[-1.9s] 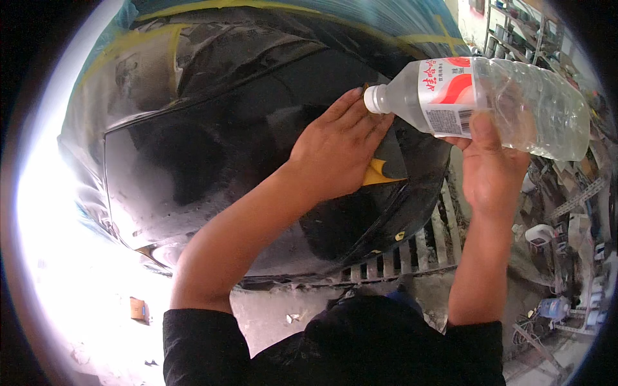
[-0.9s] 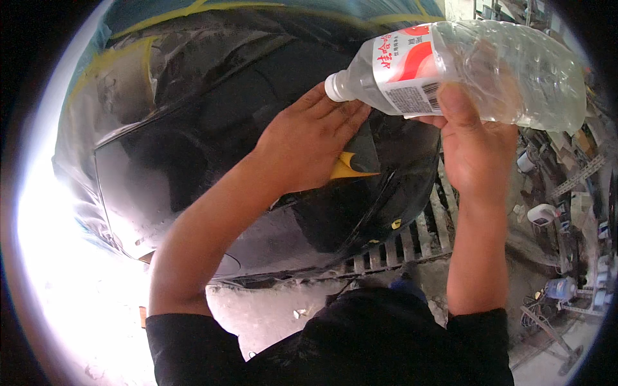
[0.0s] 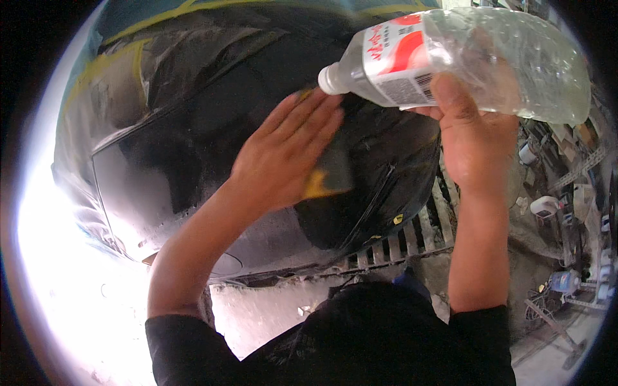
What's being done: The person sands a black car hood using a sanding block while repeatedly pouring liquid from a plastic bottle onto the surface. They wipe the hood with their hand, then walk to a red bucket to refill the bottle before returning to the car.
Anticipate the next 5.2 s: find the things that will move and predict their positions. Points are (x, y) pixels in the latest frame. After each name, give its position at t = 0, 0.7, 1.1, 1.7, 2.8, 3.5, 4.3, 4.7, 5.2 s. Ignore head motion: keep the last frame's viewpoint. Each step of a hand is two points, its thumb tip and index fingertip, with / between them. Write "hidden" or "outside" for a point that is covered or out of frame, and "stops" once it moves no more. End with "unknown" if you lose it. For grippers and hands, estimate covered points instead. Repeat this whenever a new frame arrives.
clear plastic water bottle with red and white label: (454, 60) (440, 64) (420, 62) (424, 49) (426, 50) (433, 38) (424, 33) (442, 41) (431, 41)
gray sandpaper with yellow sanding pad: (324, 169) (375, 144) (271, 204) (302, 183) (370, 141) (380, 128) (304, 176) (378, 137) (374, 138)
left hand: (317, 158)/(339, 112) (356, 141)/(362, 99) (271, 209)/(266, 168) (294, 190)/(294, 144) (352, 142)/(348, 94) (361, 130)/(358, 83) (292, 184)/(298, 134) (353, 142)/(364, 91) (355, 141)/(361, 91)
right hand: (440, 76)/(459, 35) (436, 73)/(449, 37) (419, 77)/(432, 30) (435, 62)/(439, 22) (428, 60)/(431, 20) (438, 46)/(438, 7) (431, 46)/(433, 5) (442, 50)/(451, 11) (429, 48)/(436, 9)

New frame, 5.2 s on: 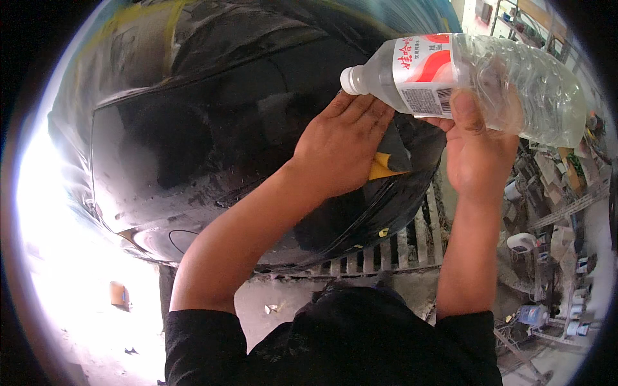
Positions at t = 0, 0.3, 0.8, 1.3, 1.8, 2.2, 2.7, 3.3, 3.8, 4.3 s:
clear plastic water bottle with red and white label: (465, 81) (464, 76) (446, 71) (457, 70) (456, 79) (455, 82) (451, 79) (452, 77) (457, 77) (475, 83)
gray sandpaper with yellow sanding pad: (386, 152) (305, 181) (282, 188) (362, 159) (380, 155) (301, 191) (281, 193) (280, 194) (325, 177) (396, 146)
left hand: (367, 152)/(384, 106) (299, 180)/(312, 134) (272, 187)/(284, 146) (351, 154)/(365, 113) (353, 155)/(365, 112) (290, 189)/(303, 147) (273, 192)/(284, 149) (276, 195)/(285, 151) (313, 179)/(327, 134) (378, 143)/(384, 99)
right hand: (465, 88)/(476, 54) (467, 87)/(480, 55) (444, 82)/(459, 44) (459, 83)/(473, 44) (457, 91)/(472, 52) (454, 96)/(470, 54) (456, 94)/(465, 54) (457, 90)/(466, 53) (465, 92)/(470, 53) (479, 95)/(485, 55)

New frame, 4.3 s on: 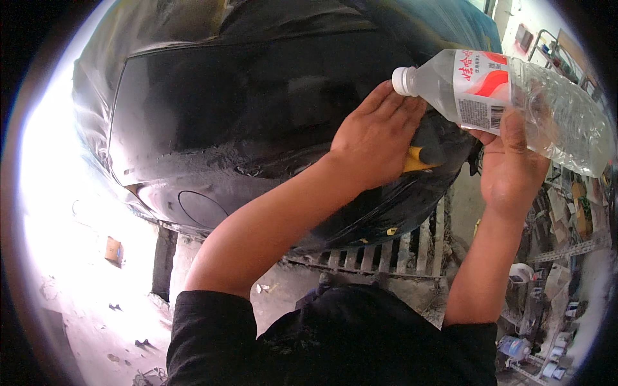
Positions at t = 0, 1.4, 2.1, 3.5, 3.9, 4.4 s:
clear plastic water bottle with red and white label: (507, 100) (482, 94) (474, 107) (526, 93) (518, 91) (495, 69)
gray sandpaper with yellow sanding pad: (421, 147) (290, 199) (420, 176) (484, 167) (485, 167) (457, 152)
left hand: (404, 141)/(418, 100) (296, 209)/(295, 153) (428, 181)/(426, 174) (402, 139)/(400, 76) (390, 172)/(414, 115) (273, 172)/(274, 117)
right hand: (510, 112)/(520, 77) (496, 110)/(490, 72) (455, 117)/(500, 87) (523, 106)/(550, 92) (522, 101)/(544, 85) (500, 81)/(529, 67)

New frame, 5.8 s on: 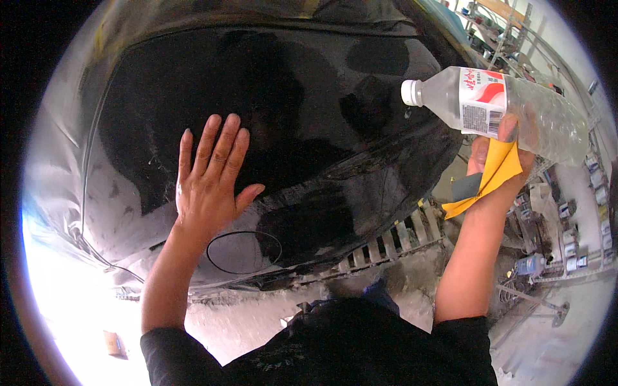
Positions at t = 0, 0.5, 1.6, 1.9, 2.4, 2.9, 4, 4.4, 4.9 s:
clear plastic water bottle with red and white label: (500, 108) (510, 118) (516, 162) (511, 163) (507, 155) (508, 146) (495, 115) (493, 108) (474, 105)
gray sandpaper with yellow sanding pad: (491, 176) (494, 188) (366, 184) (342, 174) (352, 173) (363, 168) (351, 165) (349, 164) (368, 147)
left hand: (259, 185)/(244, 129) (367, 158)/(380, 111) (352, 175)/(370, 150) (328, 166)/(341, 155) (330, 165)/(350, 128) (342, 158)/(364, 123) (333, 153)/(354, 114) (331, 155)/(356, 118) (341, 146)/(371, 111)
right hand: (510, 113)/(523, 99) (515, 126)/(532, 114) (511, 166)/(528, 155) (507, 171)/(521, 155) (503, 163)/(515, 145) (506, 155)/(515, 132) (503, 127)/(496, 99) (501, 118)/(491, 95) (501, 120)/(484, 102)

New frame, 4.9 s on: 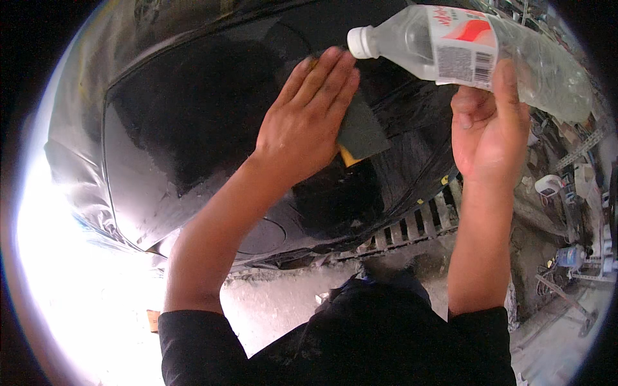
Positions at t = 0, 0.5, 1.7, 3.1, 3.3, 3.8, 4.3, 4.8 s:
clear plastic water bottle with red and white label: (473, 53) (501, 182) (463, 280) (481, 265) (480, 263) (479, 258) (475, 261) (470, 271)
gray sandpaper with yellow sanding pad: (355, 121) (350, 135) (373, 131) (366, 123) (362, 142) (366, 130) (373, 113) (360, 138)
left hand: (326, 123)/(351, 79) (320, 131)/(354, 93) (345, 139)/(352, 88) (347, 137)/(330, 84) (346, 148)/(327, 96) (349, 133)/(335, 80) (347, 128)/(345, 75) (326, 133)/(347, 92)
right hand: (512, 71)/(488, 49) (521, 193)/(511, 171) (475, 275)/(468, 271) (488, 257)/(479, 255) (489, 256)/(480, 254) (487, 252)/(479, 250) (483, 254)/(475, 252) (480, 266)/(472, 264)

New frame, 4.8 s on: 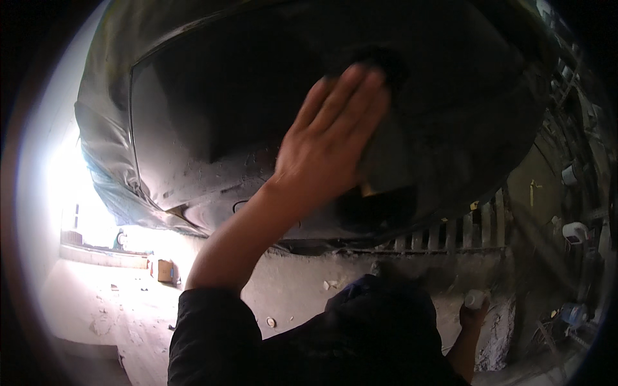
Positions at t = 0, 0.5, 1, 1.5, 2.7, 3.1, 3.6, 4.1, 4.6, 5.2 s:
clear plastic water bottle with red and white label: (475, 299) (459, 303) (458, 299) (458, 297) (459, 301) (461, 302) (463, 304) (467, 303) (470, 301) (473, 301)
gray sandpaper with yellow sanding pad: (384, 150) (373, 164) (352, 173) (345, 168) (356, 152) (362, 154) (382, 123) (373, 155) (387, 125) (381, 153)
left hand: (349, 138)/(377, 97) (343, 147)/(372, 107) (332, 154)/(367, 119) (338, 161)/(362, 115) (344, 146)/(359, 94) (352, 155)/(354, 95) (368, 141)/(365, 74) (366, 157)/(353, 98) (370, 138)/(361, 75) (369, 156)/(358, 97)
right hand: (486, 297)/(479, 292) (470, 302)/(463, 293) (470, 300)/(464, 292) (470, 296)/(464, 289) (470, 300)/(464, 292) (471, 302)/(464, 294) (475, 304)/(467, 296) (480, 303)/(472, 295) stops

